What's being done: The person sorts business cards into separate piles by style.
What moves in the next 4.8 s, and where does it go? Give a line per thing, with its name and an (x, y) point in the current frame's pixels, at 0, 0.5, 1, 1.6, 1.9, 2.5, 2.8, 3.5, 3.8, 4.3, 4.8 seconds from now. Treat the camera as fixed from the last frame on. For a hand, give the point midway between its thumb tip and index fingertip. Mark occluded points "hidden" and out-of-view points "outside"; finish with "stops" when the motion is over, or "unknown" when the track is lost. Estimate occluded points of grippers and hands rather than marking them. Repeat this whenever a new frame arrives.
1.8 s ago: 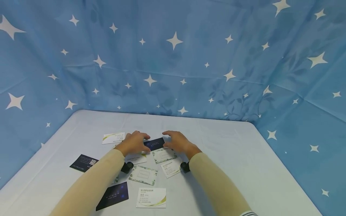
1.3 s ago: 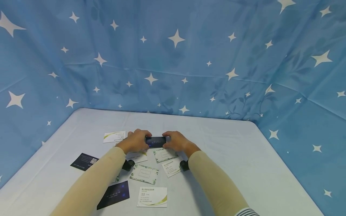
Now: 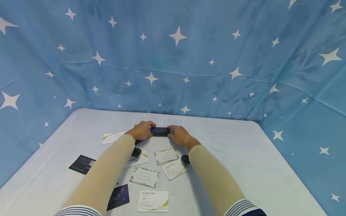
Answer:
dark blue business card: (142, 138) (142, 138) (142, 138) (135, 139) (135, 139) (146, 139) (150, 139) (159, 132) stops
left hand: (156, 131) (156, 131) (148, 133) (135, 142) (133, 140) (145, 140) (149, 139) (155, 133) stops
right hand: (170, 131) (170, 132) (164, 135) (153, 141) (153, 141) (157, 138) (159, 138) (168, 132) stops

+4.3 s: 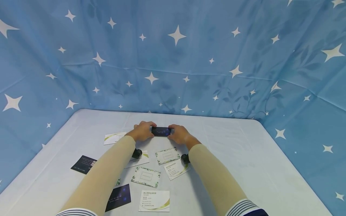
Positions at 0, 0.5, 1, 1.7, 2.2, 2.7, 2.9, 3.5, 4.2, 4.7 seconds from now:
dark blue business card: (161, 131) (161, 131) (157, 132) (151, 131) (149, 131) stops
left hand: (157, 131) (157, 131) (153, 132) (145, 131) (146, 131) (144, 128) (139, 129) (123, 156) (112, 195) (113, 197)
right hand: (171, 131) (170, 131) (167, 132) (161, 132) (159, 132) (157, 130) (154, 133) (138, 152) (124, 181) (125, 191)

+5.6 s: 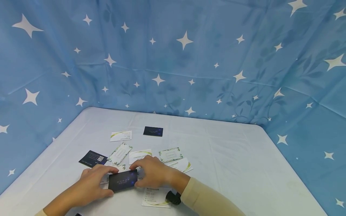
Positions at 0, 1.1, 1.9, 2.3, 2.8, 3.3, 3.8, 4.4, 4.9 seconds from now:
dark blue business card: (123, 181) (149, 135) (154, 129) stops
left hand: (119, 184) (144, 133) (150, 126) (150, 128) (149, 129) (149, 128) (131, 135) (104, 153) (105, 154)
right hand: (134, 178) (160, 135) (163, 128) (163, 130) (162, 131) (161, 130) (151, 139) (135, 147) (131, 150)

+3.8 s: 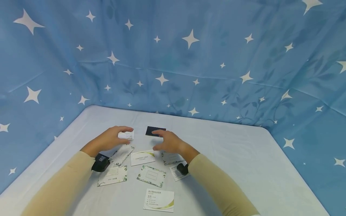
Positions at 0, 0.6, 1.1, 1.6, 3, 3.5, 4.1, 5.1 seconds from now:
dark business card with QR code: (101, 159) (101, 159) (94, 163) (93, 162) (119, 153) (135, 144) (155, 131) (157, 130)
left hand: (134, 135) (106, 154) (106, 155) (97, 160) (122, 153) (132, 144) (151, 130) (153, 130)
right hand: (154, 140) (138, 149) (134, 151) (122, 157) (127, 154) (143, 143) (164, 132) (165, 132)

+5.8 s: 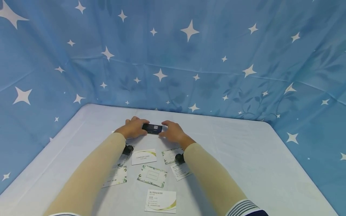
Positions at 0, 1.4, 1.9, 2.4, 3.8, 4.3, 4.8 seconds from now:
white card with leafy border: (171, 157) (175, 155) (174, 154) (174, 147) (174, 132) stops
left hand: (150, 128) (172, 156) (169, 153) (170, 146) (171, 131) (170, 132) (168, 142)
right hand: (163, 129) (184, 154) (183, 154) (183, 147) (183, 132) (182, 133) (175, 149)

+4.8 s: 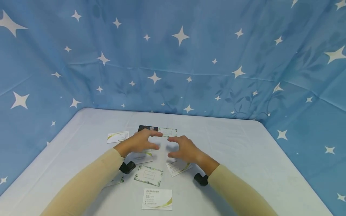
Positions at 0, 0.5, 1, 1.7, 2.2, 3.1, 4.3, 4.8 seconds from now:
white card with leafy border: (149, 175) (149, 175) (149, 175) (149, 175) (150, 172) (166, 136) (170, 133) (170, 133)
left hand: (163, 142) (149, 162) (145, 172) (147, 175) (148, 173) (165, 136) (168, 132) (167, 132)
right hand: (170, 148) (159, 166) (159, 174) (160, 173) (159, 173) (174, 137) (177, 133) (177, 132)

